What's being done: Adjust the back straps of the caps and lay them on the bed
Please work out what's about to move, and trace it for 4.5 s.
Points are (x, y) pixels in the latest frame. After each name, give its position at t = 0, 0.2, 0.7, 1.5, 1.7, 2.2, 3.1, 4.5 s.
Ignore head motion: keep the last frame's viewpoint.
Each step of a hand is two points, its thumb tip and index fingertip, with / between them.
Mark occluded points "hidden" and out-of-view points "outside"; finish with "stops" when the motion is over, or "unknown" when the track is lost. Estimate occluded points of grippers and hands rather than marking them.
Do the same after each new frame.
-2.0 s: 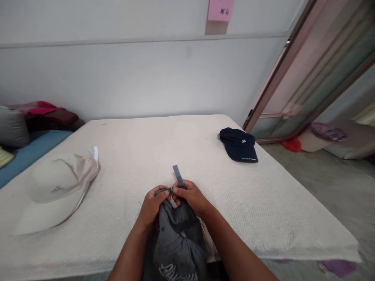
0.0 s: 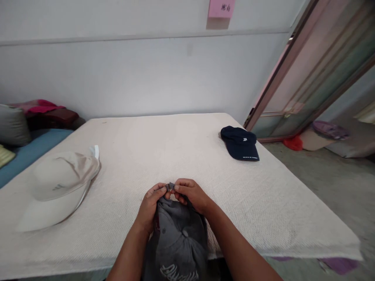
right hand: (175, 187)/(175, 193) (174, 188)/(175, 194) (174, 188)/(176, 196) (175, 188)/(177, 193) (176, 188)/(177, 192) (176, 189)/(177, 191) (178, 195)/(173, 190) (179, 188)/(181, 190)

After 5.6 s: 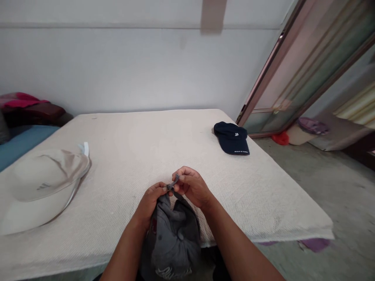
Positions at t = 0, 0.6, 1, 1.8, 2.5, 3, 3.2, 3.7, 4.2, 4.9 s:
left hand: (168, 187)/(169, 192) (158, 183)/(157, 183) (159, 185)/(157, 185) (168, 189)/(167, 193) (170, 189)/(168, 193) (169, 188)/(167, 192) (171, 189)/(168, 192) (172, 190)/(170, 193) (174, 194)/(172, 196) (175, 194)/(172, 195)
right hand: (179, 177)/(178, 177) (174, 194)/(175, 195) (179, 184)/(180, 190) (172, 184)/(168, 183) (176, 188)/(177, 186) (174, 186)/(173, 187) (178, 182)/(177, 184) (174, 191)/(177, 192) (177, 193)/(179, 194) (177, 194)/(178, 195)

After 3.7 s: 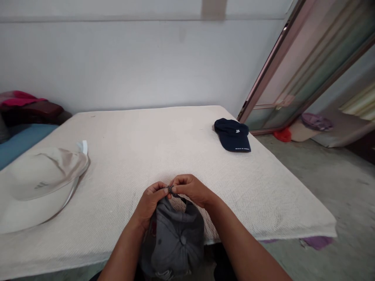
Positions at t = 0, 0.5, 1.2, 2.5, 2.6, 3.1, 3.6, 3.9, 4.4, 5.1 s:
left hand: (170, 188)/(168, 191) (173, 192)/(170, 194) (173, 192)/(171, 194) (172, 192)/(171, 195) (171, 191)/(171, 194) (172, 192)/(171, 195) (175, 192)/(174, 196) (175, 195)/(173, 195) (173, 192)/(171, 192) (171, 193)/(169, 196)
right hand: (172, 190)/(176, 190) (175, 192)/(177, 192) (176, 192)/(177, 193) (177, 174)/(178, 178) (175, 176)/(176, 181) (175, 188)/(175, 187) (177, 190)/(176, 190) (176, 191)/(175, 191) (176, 190)/(174, 190) (174, 195)/(171, 191)

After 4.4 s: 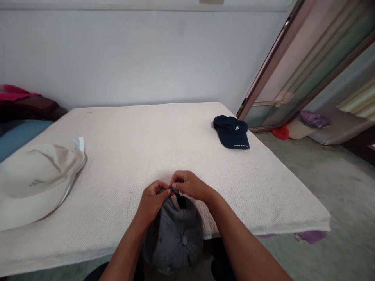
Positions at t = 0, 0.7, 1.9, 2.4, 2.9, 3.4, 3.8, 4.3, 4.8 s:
left hand: (172, 189)/(170, 189) (170, 190)/(167, 193) (170, 193)/(168, 194) (170, 195)/(167, 196) (167, 194)/(166, 194) (160, 194)/(157, 196) (163, 191)/(162, 193) (168, 190)/(167, 192) (166, 193)/(163, 196)
right hand: (175, 186)/(172, 187) (172, 191)/(169, 188) (174, 195)/(169, 188) (173, 199)/(170, 190) (172, 196)/(172, 188) (171, 194)/(171, 186) (171, 196)/(172, 188) (170, 197)/(169, 189) (171, 199)/(170, 191)

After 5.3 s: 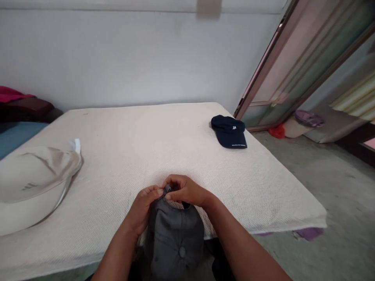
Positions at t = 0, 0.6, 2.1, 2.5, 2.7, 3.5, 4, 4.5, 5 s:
gray cap with white lettering: (177, 240) (176, 240) (173, 213) (175, 209) (161, 197) (139, 177) (152, 168) (165, 157) (173, 154)
left hand: (163, 191)/(162, 194) (158, 190)/(157, 194) (143, 180)/(151, 179) (145, 183)/(149, 178) (127, 177)/(131, 166) (109, 176)/(111, 164) (122, 173)/(124, 165) (134, 172)/(138, 174) (141, 174)/(143, 172)
right hand: (167, 198)/(163, 189) (169, 194)/(166, 187) (190, 160)/(188, 160) (191, 159)/(189, 159) (188, 163)/(185, 163) (181, 178)/(179, 179) (188, 169)/(189, 170) (198, 161)/(199, 163) (201, 157)/(203, 159)

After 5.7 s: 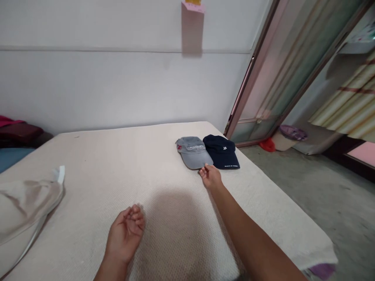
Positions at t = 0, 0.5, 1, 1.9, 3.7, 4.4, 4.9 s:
beige baseball cap: (23, 218) (23, 218) (23, 218) (23, 218) (80, 183) (156, 194) (167, 211)
left hand: (134, 210)/(132, 208) (126, 213)/(123, 212) (64, 243)/(54, 247) outside (65, 235)/(63, 233) (144, 244)/(145, 237) (133, 236)/(144, 227)

